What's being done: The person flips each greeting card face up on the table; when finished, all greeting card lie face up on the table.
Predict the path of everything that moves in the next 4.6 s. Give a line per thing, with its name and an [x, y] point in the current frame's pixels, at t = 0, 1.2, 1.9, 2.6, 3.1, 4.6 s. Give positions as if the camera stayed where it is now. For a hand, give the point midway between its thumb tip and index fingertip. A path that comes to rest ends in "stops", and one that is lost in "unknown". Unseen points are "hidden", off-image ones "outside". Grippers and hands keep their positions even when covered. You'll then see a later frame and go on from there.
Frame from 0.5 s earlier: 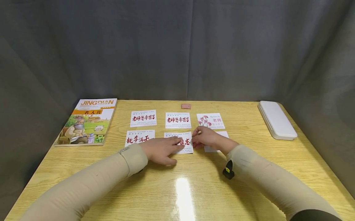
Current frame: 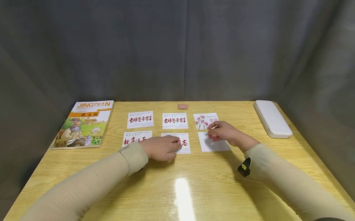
white greeting card with pink blossoms and black text: [214, 141] [214, 140] [216, 132] [218, 129] [218, 126] [212, 133]
left hand: [180, 148] [209, 153] [202, 127] [203, 124] [202, 124] [198, 137]
right hand: [207, 130] [224, 132] [228, 129] [231, 128] [229, 125] [223, 128]

